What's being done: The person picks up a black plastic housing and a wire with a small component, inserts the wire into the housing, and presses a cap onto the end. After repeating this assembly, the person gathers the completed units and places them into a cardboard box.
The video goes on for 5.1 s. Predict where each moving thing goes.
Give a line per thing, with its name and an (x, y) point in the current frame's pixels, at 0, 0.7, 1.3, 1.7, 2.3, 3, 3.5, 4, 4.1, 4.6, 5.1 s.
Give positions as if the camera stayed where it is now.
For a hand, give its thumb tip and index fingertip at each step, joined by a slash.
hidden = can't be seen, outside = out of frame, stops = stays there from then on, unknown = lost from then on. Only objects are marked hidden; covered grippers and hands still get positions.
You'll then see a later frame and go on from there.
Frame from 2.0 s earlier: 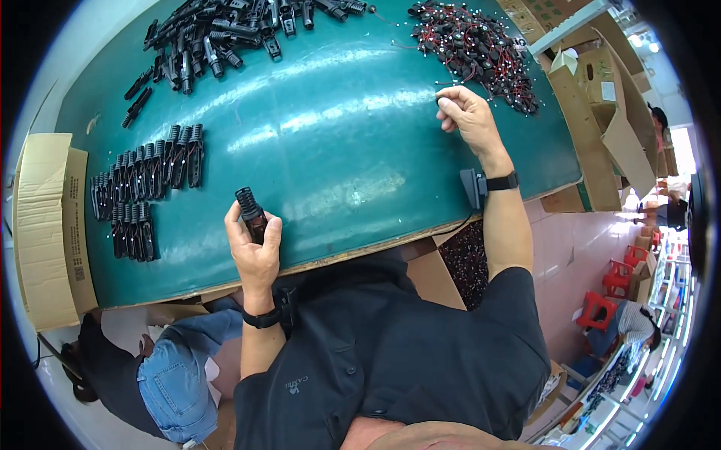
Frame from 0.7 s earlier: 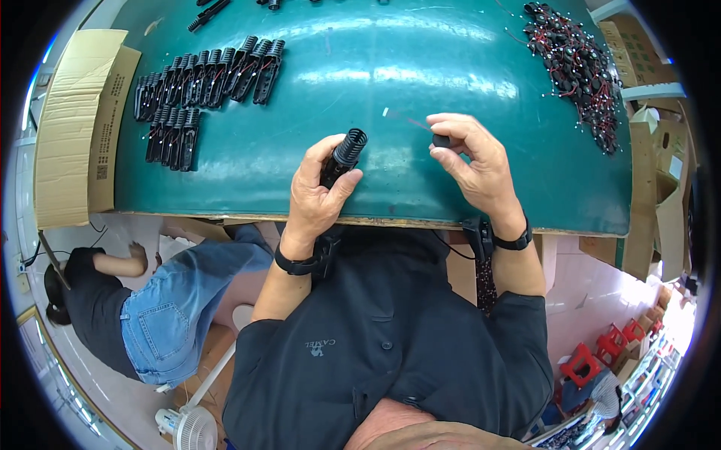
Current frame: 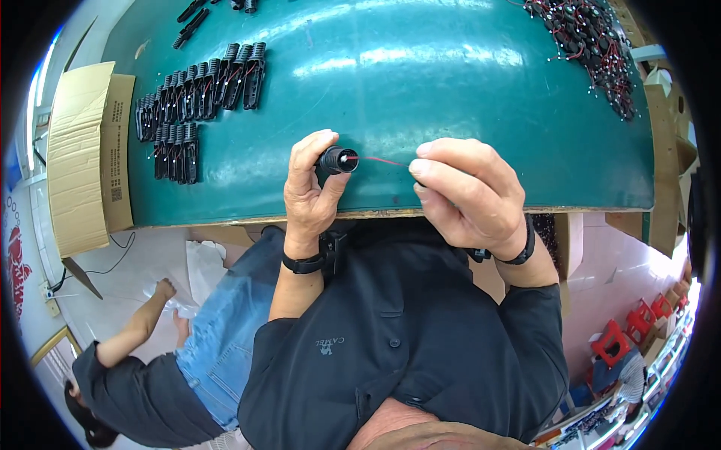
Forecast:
black plastic housing: (335, 163) (345, 163) (359, 160) (368, 165) (370, 165) (371, 171) (364, 161) (361, 161) (361, 161) (318, 146) (275, 144)
black cap component with red wire: (418, 175) (394, 167) (401, 144) (404, 147) (407, 145) (407, 152) (398, 139) (393, 139) (393, 141) hidden hidden
left hand: (352, 173)/(331, 136) (355, 173)/(339, 139) (366, 176)/(350, 144) (372, 181)/(360, 148) (373, 181)/(362, 149) (372, 187)/(365, 154) (369, 180)/(358, 148) (368, 178)/(354, 146) (368, 178)/(354, 146) (300, 155)/(302, 144) (273, 158)/(270, 140)
right hand: (423, 179)/(419, 165) (401, 169)/(391, 154) (405, 155)/(395, 131) (404, 159)/(398, 137) (407, 157)/(404, 139) (406, 162)/(402, 144) (386, 177)/(396, 127) (381, 183)/(393, 124) (383, 184)/(392, 126) (400, 186)/(401, 143) (400, 182)/(397, 150)

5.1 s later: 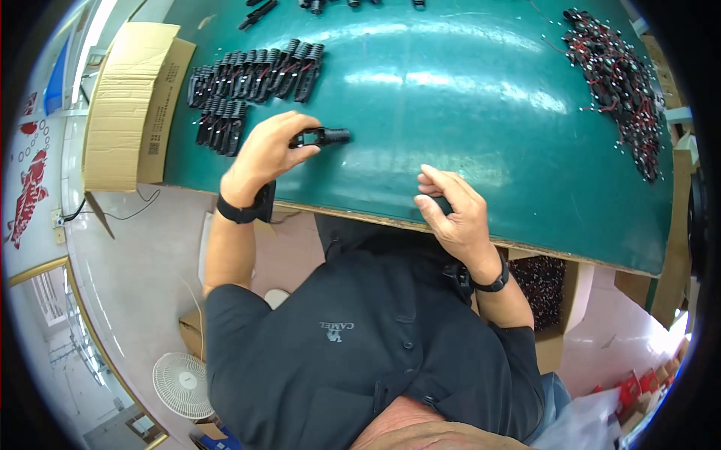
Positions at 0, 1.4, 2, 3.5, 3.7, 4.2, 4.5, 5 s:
black plastic housing: (318, 138) (251, 135) stops
black plastic housing: (258, 15) (261, 17) (262, 108) (330, 152) (328, 147) (322, 146) (320, 155) (338, 157)
black cap component with red wire: hidden hidden hidden (597, 120) (597, 111) (444, 138) (368, 158) (406, 147)
left hand: (313, 150)/(315, 134) (312, 164)/(297, 151) (295, 159)/(291, 145) (328, 154)/(325, 128) (327, 151)/(324, 126) (332, 154)/(325, 129) (342, 160)/(326, 132) (357, 169)/(342, 136)
right hand: (422, 198)/(426, 168) (273, 12)/(265, 4) (304, 117)/(287, 94) (593, 119)/(599, 117) (590, 116)/(593, 117) (449, 133)/(440, 126) (370, 156)/(359, 151) (402, 156)/(402, 138)

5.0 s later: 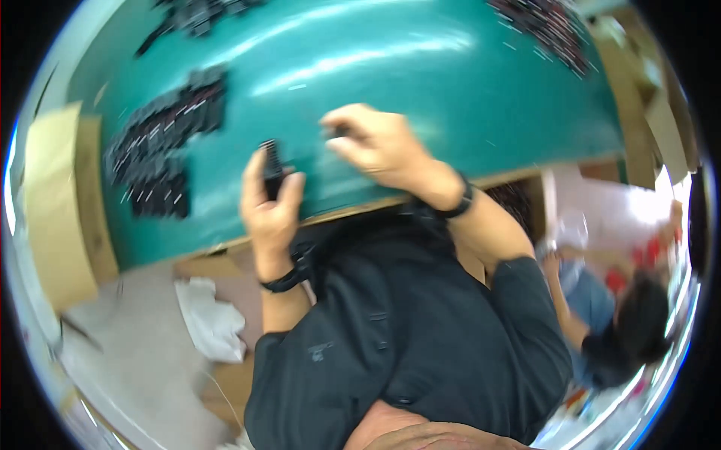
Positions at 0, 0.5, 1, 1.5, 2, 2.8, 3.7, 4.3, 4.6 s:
black plastic housing: (273, 171) (269, 184) (267, 195) (277, 192) (281, 191) (281, 193) (286, 189) stops
black cap component with red wire: (337, 132) (347, 124) (340, 156) (319, 161) (321, 163) (322, 162) (322, 153) (322, 155) (315, 158)
left hand: (296, 176)/(267, 148) (287, 186)/(261, 162) (289, 197)/(259, 173) (293, 199)/(270, 169) (296, 200)/(273, 169) (297, 204)/(275, 170) (298, 203)/(273, 169) (304, 204)/(281, 175) (304, 204)/(280, 177)
right hand: (336, 143)/(329, 124) (351, 135)/(327, 118) (348, 161)/(316, 147) (337, 164)/(311, 156) (338, 163)/(314, 157) (338, 163)/(313, 156) (338, 153)/(317, 148) (328, 170)/(311, 150) (321, 170)/(308, 145)

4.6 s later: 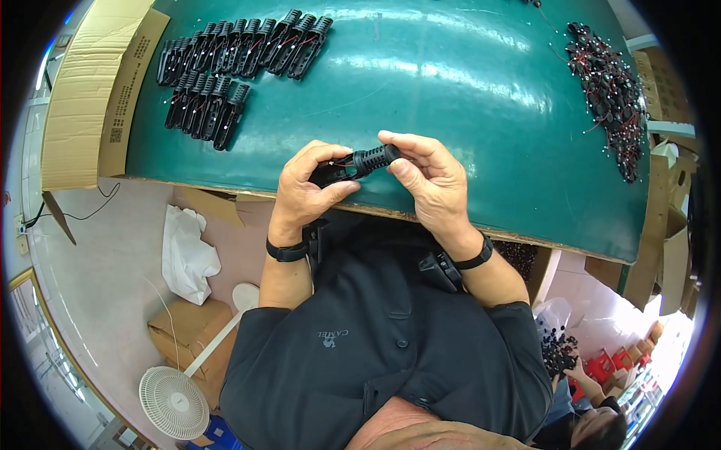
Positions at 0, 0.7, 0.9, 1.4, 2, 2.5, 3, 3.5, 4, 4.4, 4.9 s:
black plastic housing: (353, 165) (356, 165) (359, 163) (352, 160) (300, 125) (264, 103) (264, 115) (264, 115) (253, 113) hidden hidden
left hand: (357, 187)/(347, 152) (361, 185)/(351, 153) (364, 183)/(352, 152) (349, 177)/(338, 146) (324, 144)/(328, 139) (266, 119)/(243, 106) (217, 204)/(200, 202) (194, 171)/(181, 160) (201, 117)/(188, 99) (219, 126)/(211, 109) (216, 114)/(225, 102)
right hand: (394, 165)/(392, 137) (397, 161)/(390, 136) (392, 167)/(397, 129) (392, 174)/(405, 125) (400, 188)/(405, 152) (406, 184)/(407, 155) (378, 181)/(368, 155) (320, 152)/(317, 119) (273, 129)/(304, 103) (246, 129)/(281, 109) (214, 105)/(255, 99)

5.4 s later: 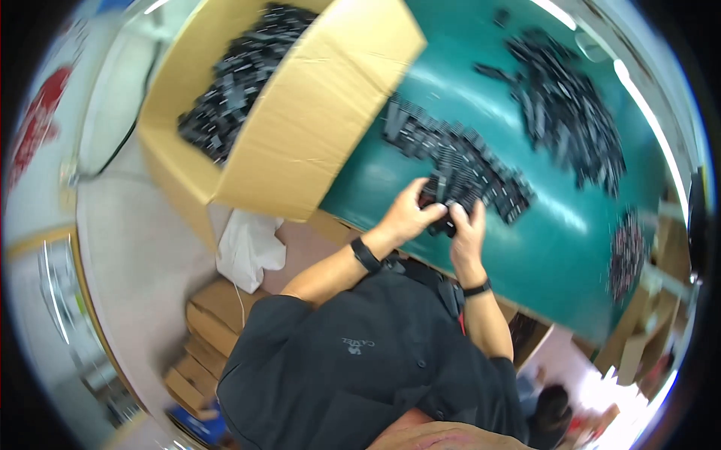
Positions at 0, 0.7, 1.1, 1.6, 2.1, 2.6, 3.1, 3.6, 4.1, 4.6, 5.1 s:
bunch of assembled black housings: (449, 200) (213, 23) (249, 44) hidden hidden hidden hidden hidden hidden hidden hidden
bunch of assembled black housings: (498, 186) (498, 186) (498, 186) (498, 186) (498, 186) (490, 183) (485, 185) (489, 184) (470, 178) (483, 180) (432, 50)
left hand: (441, 206)/(438, 182) (229, 22)/(229, 18) (273, 51)/(278, 49) (237, 40)/(239, 38) (436, 141)/(441, 113) (477, 182)/(461, 148) (465, 182)/(457, 150) (458, 175)/(464, 156) (455, 179)/(450, 151) (477, 184)/(474, 167) (432, 69)/(419, 38)
right hand: (452, 204)/(459, 187) (219, 18)/(235, 19) (263, 50)/(278, 42) (239, 38)/(246, 28) (497, 183)/(507, 177) (503, 195)/(527, 194) (497, 197)/(513, 191) (501, 198)/(518, 191) (483, 193)/(492, 186) (489, 188)/(493, 175) (456, 67)/(454, 34)

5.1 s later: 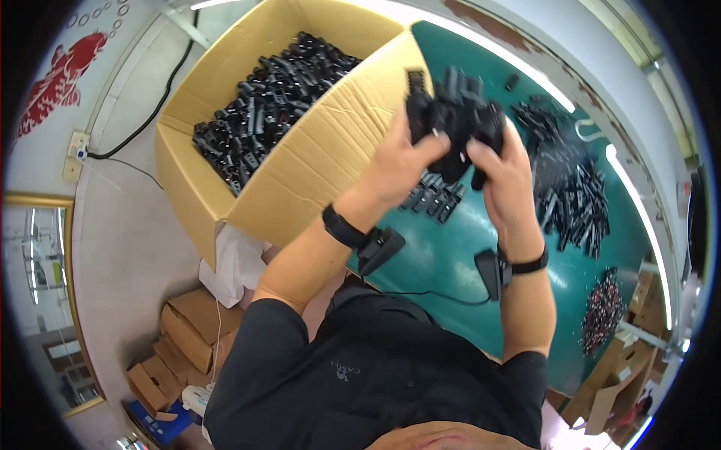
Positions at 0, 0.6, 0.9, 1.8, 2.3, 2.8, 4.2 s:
bunch of assembled black housings: (453, 124) (334, 43) (345, 55) hidden hidden hidden hidden
bunch of assembled black housings: (433, 197) (433, 197) (433, 197) (433, 197) (417, 187) (416, 197) (281, 32)
left hand: (449, 141)/(444, 108) (333, 44)/(337, 41) (349, 57)/(353, 58) (440, 127)/(434, 113) (407, 178)/(383, 153) (404, 193)/(397, 179) (278, 28)/(273, 27)
right hand: (470, 143)/(475, 110) (338, 38)/(339, 41) (354, 54)/(360, 56) (456, 176)/(467, 165) (439, 198)/(462, 194) (432, 204)/(447, 195) (306, 31)/(312, 10)

